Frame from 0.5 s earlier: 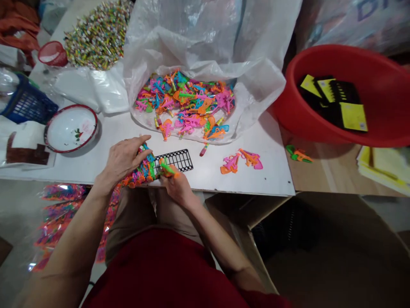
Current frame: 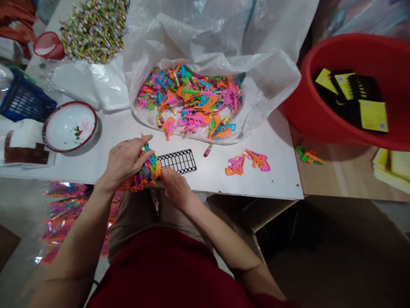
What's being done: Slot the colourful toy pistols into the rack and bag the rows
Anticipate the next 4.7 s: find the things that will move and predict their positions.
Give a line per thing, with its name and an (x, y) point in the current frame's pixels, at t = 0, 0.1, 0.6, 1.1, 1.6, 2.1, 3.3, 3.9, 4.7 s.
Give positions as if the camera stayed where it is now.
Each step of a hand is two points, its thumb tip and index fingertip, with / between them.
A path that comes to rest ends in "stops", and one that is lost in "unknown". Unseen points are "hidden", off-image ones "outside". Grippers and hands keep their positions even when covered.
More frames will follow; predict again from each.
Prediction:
black plastic rack with a row of toy pistols: (158, 167) (158, 166) (155, 169) (158, 170) (154, 170) (155, 166) (150, 167) stops
blue and orange toy pistol: (223, 130) (223, 130) (223, 130) (225, 126) (182, 157) (155, 160) hidden hidden hidden
green and orange toy pistol: hidden hidden hidden hidden hidden (215, 121) (197, 140) (163, 162) (156, 167)
pink toy pistol: hidden hidden hidden hidden hidden hidden (192, 123) (171, 151) (171, 151)
right hand: (168, 180)/(159, 178) (167, 181)/(159, 177) (160, 183)/(150, 170) (228, 123)/(221, 120) (180, 154)/(176, 151) (162, 161)/(157, 159) (199, 121)/(197, 119) (164, 170)/(168, 168) (162, 174)/(159, 174)

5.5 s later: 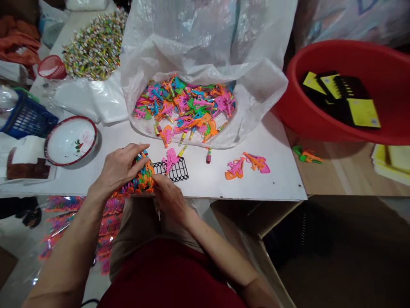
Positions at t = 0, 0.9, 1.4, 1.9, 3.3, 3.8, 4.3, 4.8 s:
pink toy pistol: (170, 159) (172, 151) (154, 170) (153, 170) hidden hidden hidden hidden
pink and orange toy pistol: hidden hidden hidden (182, 127) (177, 171) (157, 173) stops
left hand: (149, 157)/(150, 146) (155, 154)/(154, 144) (162, 157)/(155, 140) (159, 156)/(154, 143) (153, 158)/(153, 143) stops
right hand: (158, 187)/(148, 176) (157, 166)/(163, 165) (158, 165)/(155, 165) (178, 135)/(173, 132) (167, 182)/(166, 179) (168, 183)/(161, 182) (160, 186)/(157, 170) (174, 170)/(166, 158)

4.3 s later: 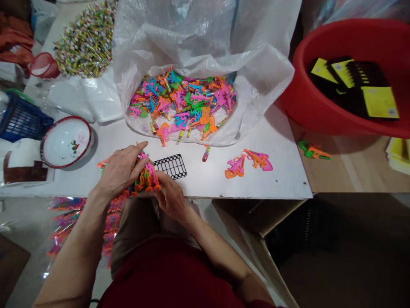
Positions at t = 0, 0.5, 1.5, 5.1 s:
right hand: (155, 188)/(151, 171) (170, 170)/(160, 158) (164, 163)/(162, 159) unknown

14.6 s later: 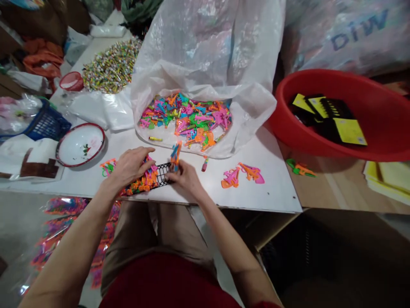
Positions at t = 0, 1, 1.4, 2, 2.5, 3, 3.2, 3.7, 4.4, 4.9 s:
blue and orange toy pistol: (175, 158) (156, 176) hidden hidden hidden hidden hidden hidden hidden hidden
green and pink toy pistol: hidden hidden hidden (188, 121) (182, 165) (174, 165) (163, 168) (156, 169) hidden hidden
orange toy pistol with green trim: hidden hidden hidden hidden hidden hidden hidden hidden (186, 136) (178, 183)
left hand: (154, 160)/(154, 150) (154, 159)/(154, 150) (156, 161)/(156, 152) (158, 190)/(153, 187) (158, 187)/(150, 191) (162, 169)/(157, 164) (164, 172)/(159, 163) (163, 172)/(159, 160) (162, 171)/(160, 159) (160, 169)/(158, 162)
right hand: (167, 171)/(171, 167) (162, 187)/(158, 177) (186, 157)/(179, 151) (190, 129)/(186, 129) (188, 174)/(192, 172) (164, 170)/(160, 166) (164, 172)/(159, 167) (161, 169)/(159, 168) (183, 140)/(183, 137) (168, 186)/(165, 182)

